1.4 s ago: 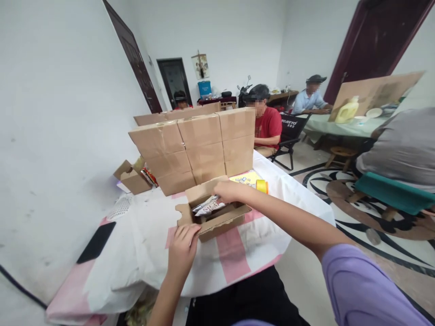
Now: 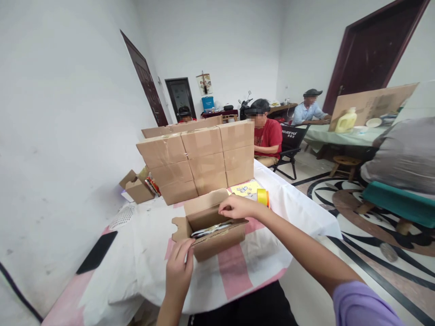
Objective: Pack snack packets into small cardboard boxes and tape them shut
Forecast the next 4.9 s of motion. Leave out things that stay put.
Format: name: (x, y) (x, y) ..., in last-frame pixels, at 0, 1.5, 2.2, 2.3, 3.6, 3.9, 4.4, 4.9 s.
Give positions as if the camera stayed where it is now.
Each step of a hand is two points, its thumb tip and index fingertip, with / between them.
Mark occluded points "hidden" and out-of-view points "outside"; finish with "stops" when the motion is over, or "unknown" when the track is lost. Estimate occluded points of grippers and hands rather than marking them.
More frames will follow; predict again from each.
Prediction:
small cardboard box with taped flaps: (211, 230) (213, 230) (212, 229) (212, 229) (194, 229) stops
orange and blue tape dispenser with yellow roll: (263, 198) (263, 198) (263, 198) (263, 198) (263, 209) (263, 209) (265, 209) hidden
left hand: (191, 248)/(196, 241) (193, 226)/(182, 210) (204, 240)/(203, 222) (205, 239)/(203, 222) (193, 233)/(192, 220) (196, 233)/(190, 218) (199, 230)/(194, 222) (212, 224)/(209, 218)
right hand: (224, 213)/(220, 218) (238, 219)/(232, 200) (258, 220)/(253, 211) (268, 217)/(263, 210) (263, 201)/(262, 204) stops

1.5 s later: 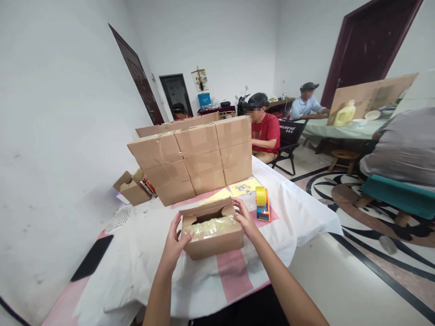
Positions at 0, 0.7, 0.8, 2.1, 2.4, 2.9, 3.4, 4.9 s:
small cardboard box with taped flaps: (211, 231) (211, 230) (210, 230) (192, 231) stops
orange and blue tape dispenser with yellow roll: (262, 204) (262, 204) (262, 204) (262, 208) (262, 208) (263, 207) hidden (256, 231)
left hand: (190, 229)/(178, 212) (202, 243)/(200, 225) (202, 241)/(201, 225) (190, 236)/(189, 222) (193, 236)/(187, 220) (196, 233)/(191, 225) (209, 226)/(207, 220) (252, 271)/(254, 275)
right hand: (236, 220)/(230, 200) (257, 220)/(251, 210) (268, 217)/(263, 210) (262, 200)/(261, 202) stops

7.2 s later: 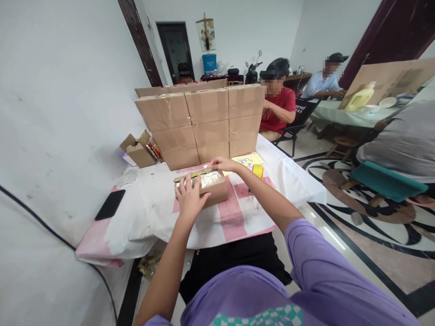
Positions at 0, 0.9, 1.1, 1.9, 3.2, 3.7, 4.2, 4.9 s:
left hand: (207, 192)/(199, 176) (206, 194)/(207, 177) (206, 195)/(211, 182) (211, 192)/(218, 181) (215, 206)/(214, 192) stops
right hand: (211, 167)/(213, 169) (212, 169)/(214, 171) (214, 173)/(216, 171) (212, 172)/(217, 166) (230, 188)/(228, 184) (256, 155)/(253, 154) (247, 160)/(247, 160) (250, 161)/(248, 161)

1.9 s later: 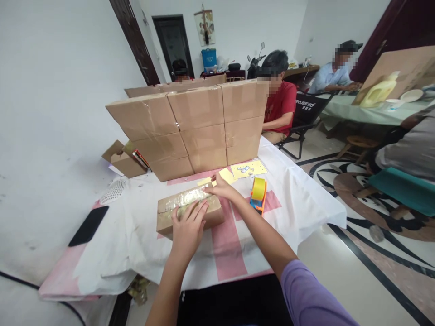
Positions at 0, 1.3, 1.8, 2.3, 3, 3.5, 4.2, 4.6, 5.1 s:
small cardboard box with taped flaps: (190, 211) (187, 220) (187, 215) (186, 215) (187, 215) (189, 214) (187, 214) (188, 212) (190, 212)
small white sticker: hidden hidden hidden hidden hidden hidden hidden (243, 163) (238, 195)
left hand: (200, 220)/(209, 205) (205, 239)/(203, 222) (210, 234)/(204, 219) (209, 234)/(204, 219) (209, 233)/(205, 220) (210, 233)/(205, 219) (209, 233)/(205, 220) (210, 231)/(206, 218) (211, 230)/(206, 218)
right hand: (203, 192)/(209, 183) (225, 211)/(223, 206) (258, 165)/(255, 164) (248, 170)/(248, 170) (251, 171)/(249, 171) (252, 165)/(249, 165) (241, 170)/(240, 172) (244, 161)/(245, 163) (241, 188)/(240, 193)

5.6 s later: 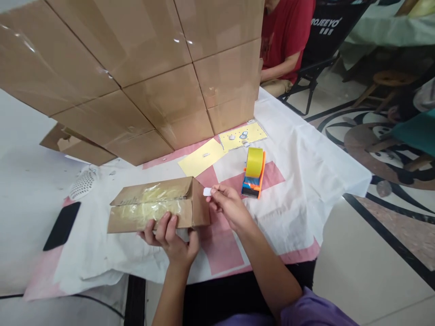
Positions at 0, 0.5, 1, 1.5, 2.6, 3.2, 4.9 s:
small cardboard box with taped flaps: (160, 206) (161, 202) (168, 200) (168, 200) (165, 206) stops
small white sticker: (207, 192) (208, 204) (205, 215) (208, 217) (201, 198) (203, 201) hidden
left hand: (191, 227)/(177, 216) (190, 227)/(178, 215) (203, 221)/(200, 218) (203, 218)/(198, 221) (132, 201)/(121, 199) (133, 200)/(122, 197) (132, 199)/(127, 195)
right hand: (208, 188)/(211, 195) (211, 197)/(211, 203) (213, 211)/(208, 216) (216, 215)/(212, 218) (210, 210)/(196, 210) (212, 210)/(204, 192) (205, 197)/(204, 202)

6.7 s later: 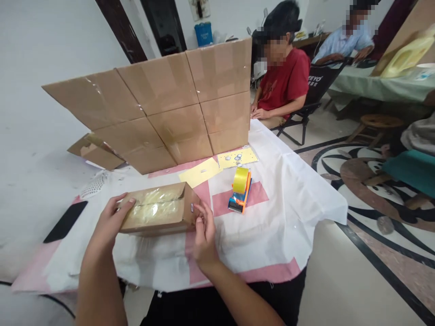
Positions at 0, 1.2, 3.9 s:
small cardboard box with taped flaps: (160, 209) (152, 216) hidden
small open cardboard box: (97, 153) (97, 153) (10, 176)
left hand: (135, 198)/(129, 195) (134, 199)/(133, 193) (10, 211)/(19, 214)
right hand: (199, 218)/(202, 203) (162, 250)/(179, 195) (189, 217)/(188, 209)

